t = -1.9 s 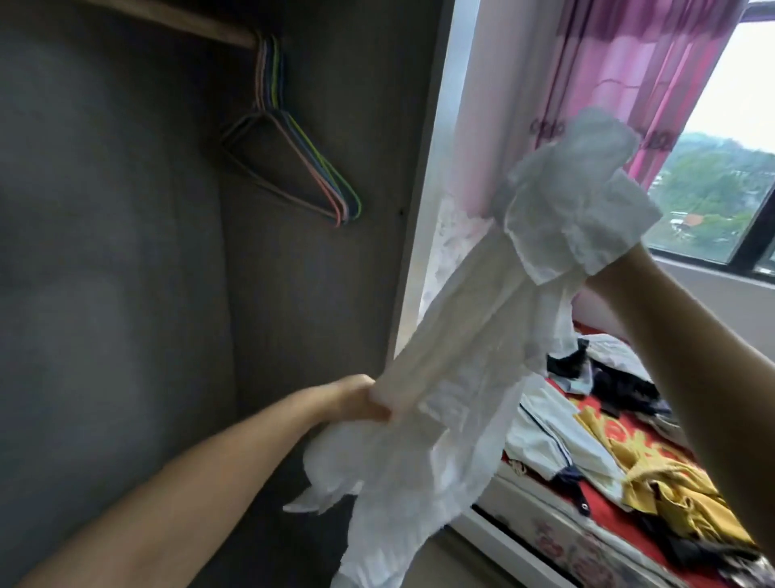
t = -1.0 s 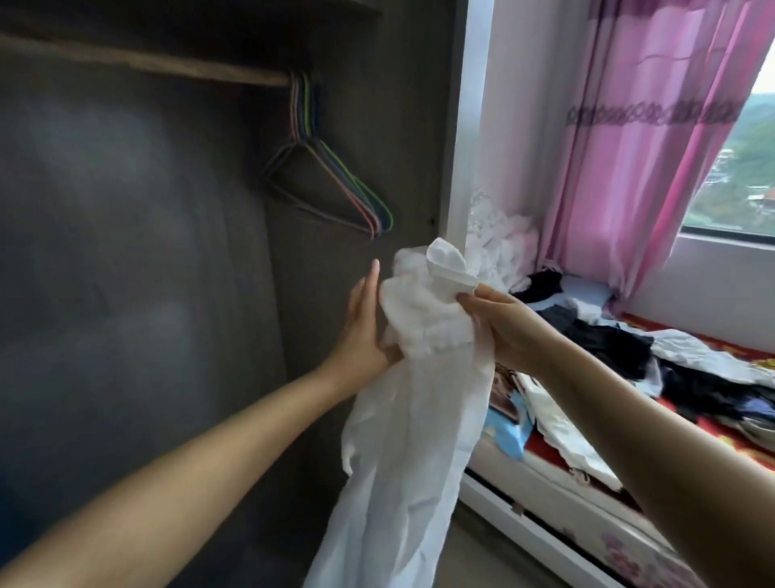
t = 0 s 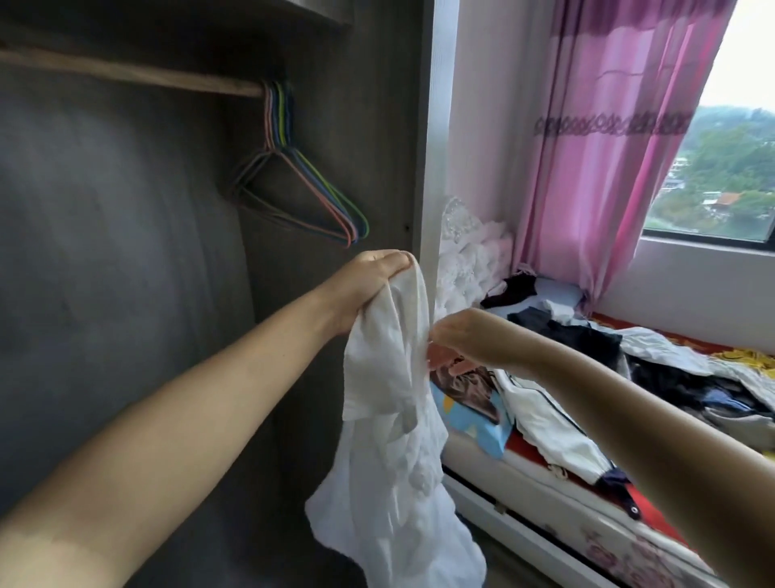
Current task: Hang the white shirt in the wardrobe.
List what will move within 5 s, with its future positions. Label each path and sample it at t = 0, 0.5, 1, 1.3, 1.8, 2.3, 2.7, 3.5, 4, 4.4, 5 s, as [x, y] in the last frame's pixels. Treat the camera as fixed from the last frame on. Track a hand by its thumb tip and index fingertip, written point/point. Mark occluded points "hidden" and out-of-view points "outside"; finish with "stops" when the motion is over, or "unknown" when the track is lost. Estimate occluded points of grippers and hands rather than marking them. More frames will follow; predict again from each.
white shirt: [394, 436] [360, 435] [371, 449] [354, 441] [219, 398] [174, 387] [170, 447] [262, 546] [301, 539] [371, 525] [369, 513]
coral pink hanger: [303, 192] [303, 192] [303, 192] [303, 192] [274, 185] [265, 182] [270, 308] [395, 537] [444, 518] [435, 512] [436, 491]
left hand: [409, 254]/[420, 266] [333, 303]/[335, 319] [296, 360]/[294, 363] [216, 321]/[230, 325] [208, 276]/[222, 280] [180, 270]/[193, 275] [181, 317]/[175, 330] [244, 426]/[240, 425] [293, 410]/[280, 403] [399, 449]/[396, 425] [404, 434]/[401, 435]
right hand: [430, 334]/[422, 351] [404, 287]/[409, 308] [385, 275]/[377, 284] [368, 322]/[364, 338] [312, 186]/[302, 160] [306, 171]/[316, 177] [306, 293]/[309, 300] [394, 493]/[383, 525] [442, 478]/[435, 512] [408, 445]/[395, 466] [384, 481]/[391, 505]

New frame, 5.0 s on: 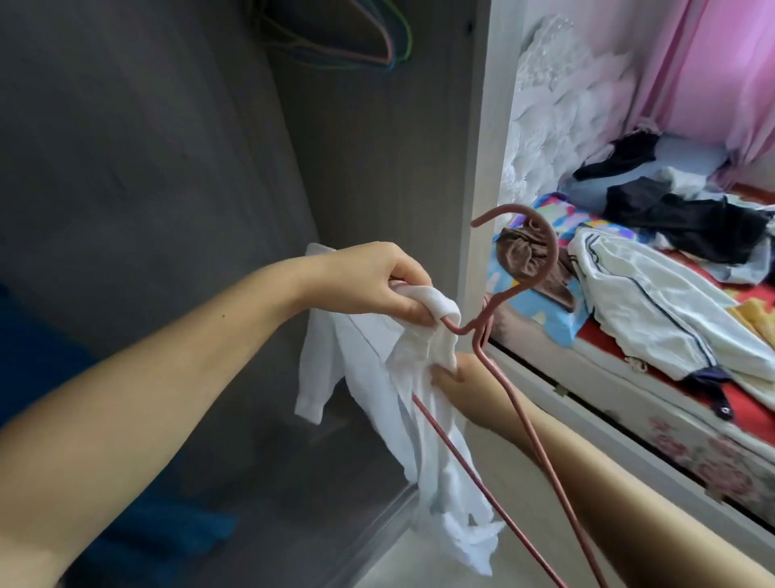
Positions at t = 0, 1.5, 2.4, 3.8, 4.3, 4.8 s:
white shirt: [400, 394] [376, 396] [433, 319] outside outside outside
coral pink hanger: [460, 394] [396, 290] [413, 134] outside outside hidden
left hand: [440, 318]/[435, 319] [354, 261]/[344, 286] [204, 226]/[193, 268] outside outside [355, 217]/[376, 215]
right hand: [424, 363]/[429, 386] [523, 239]/[510, 256] [614, 94]/[624, 123] outside outside [398, 244]/[385, 227]

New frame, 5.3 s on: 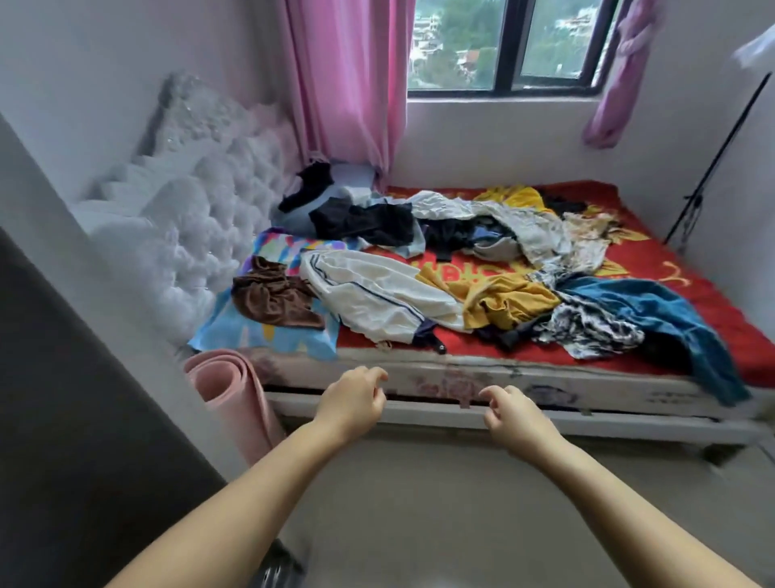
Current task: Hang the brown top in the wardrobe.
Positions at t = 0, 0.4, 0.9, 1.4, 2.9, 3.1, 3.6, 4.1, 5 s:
brown top: [274, 295] [274, 295] [274, 295] [274, 295] [291, 223] [320, 195] [359, 159] [323, 295] [160, 445]
left hand: [380, 385]/[386, 372] [393, 325]/[397, 319] [391, 276]/[395, 278] [332, 267]/[335, 271] [284, 225]/[284, 226] [283, 188]/[284, 191] [310, 151]/[307, 165] [226, 235]/[238, 234] outside
right hand: [486, 406]/[480, 396] [459, 342]/[457, 338] [443, 292]/[441, 294] [373, 261]/[367, 266] [287, 209]/[277, 204] [308, 186]/[292, 190] [303, 111]/[290, 107] [274, 255]/[265, 254] [78, 347]/[92, 352]

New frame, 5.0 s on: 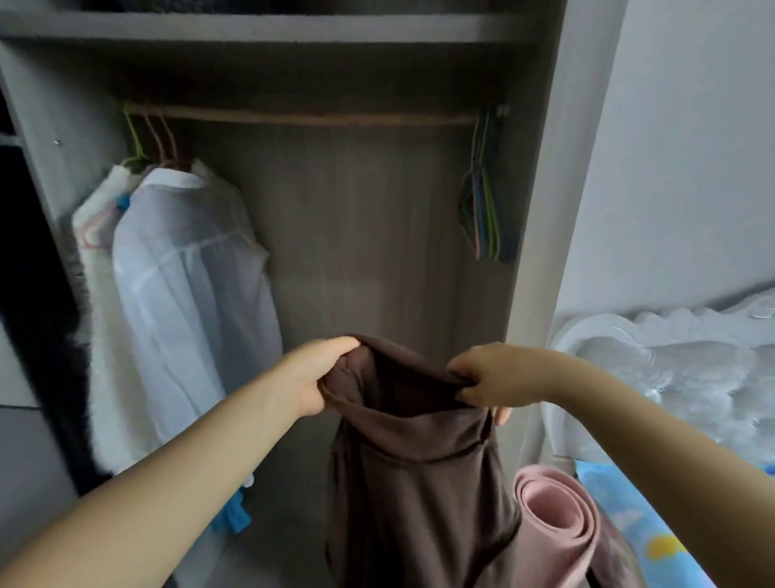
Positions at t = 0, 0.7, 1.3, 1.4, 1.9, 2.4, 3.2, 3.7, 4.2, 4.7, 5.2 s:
brown top: [418, 473] [325, 347] [314, 358] [310, 371] [280, 451] [301, 448] [362, 512] [334, 467] [279, 341] [188, 248] [184, 259]
pale pink hanger: [472, 200] [451, 199] [426, 188] [408, 243] [360, 252] [270, 343] [358, 419] [335, 330] [266, 232] [194, 140] [203, 158]
left hand: [358, 352]/[370, 359] [338, 270]/[340, 279] [322, 280]/[321, 287] [321, 289]/[314, 294] [307, 335]/[302, 344] [278, 309]/[275, 319] [276, 336]/[272, 351] [312, 348]/[314, 335] [258, 275]/[269, 259] [179, 179]/[182, 159] [183, 212]/[188, 177]
right hand: [457, 392]/[459, 400] [472, 203]/[476, 188] [451, 215]/[453, 225] [423, 245]/[427, 249] [431, 241]/[402, 268] [334, 335]/[324, 376] [374, 406]/[367, 444] [336, 330]/[325, 328] [251, 255]/[270, 248] [176, 150]/[185, 156] [200, 183]/[215, 163]

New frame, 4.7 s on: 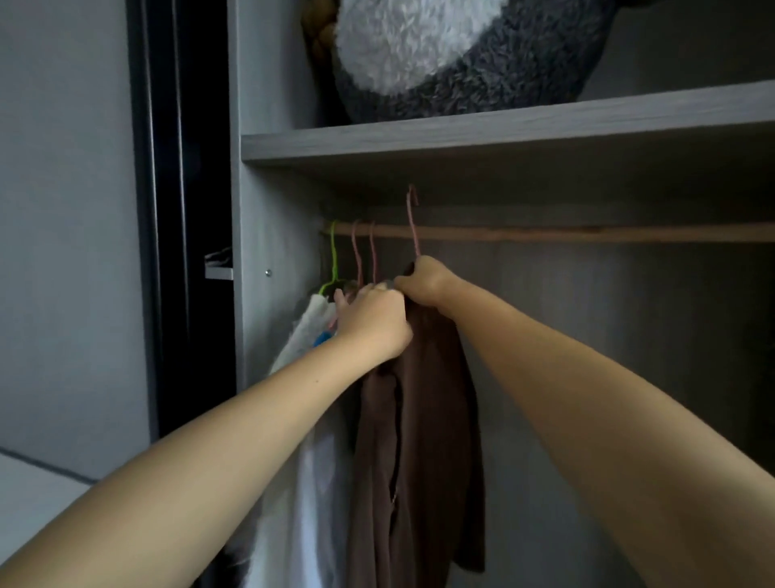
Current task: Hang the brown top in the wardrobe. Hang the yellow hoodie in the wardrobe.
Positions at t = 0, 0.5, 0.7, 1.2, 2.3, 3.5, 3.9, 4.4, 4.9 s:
brown top: [418, 436] [371, 438] stops
pale pink hanger: [418, 267] [412, 284] stops
left hand: [396, 318]/[395, 289] [388, 360]/[399, 313] [473, 431]/[490, 395] outside unknown
right hand: [392, 278]/[401, 286] [409, 318]/[424, 290] [496, 392]/[503, 354] outside unknown

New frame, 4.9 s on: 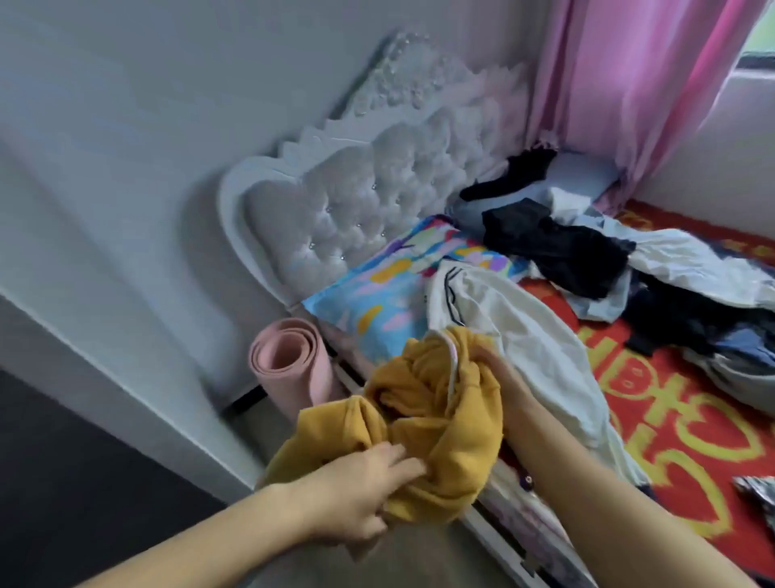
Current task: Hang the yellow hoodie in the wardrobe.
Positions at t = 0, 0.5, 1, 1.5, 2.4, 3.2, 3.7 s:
yellow hoodie: [418, 430] [429, 396] [353, 474] outside outside outside outside
left hand: [398, 516]/[431, 468] [278, 353]/[327, 377] [211, 394]/[244, 371] outside outside outside outside
right hand: [462, 351]/[448, 361] [395, 295]/[330, 281] [316, 461]/[292, 450] outside outside outside outside

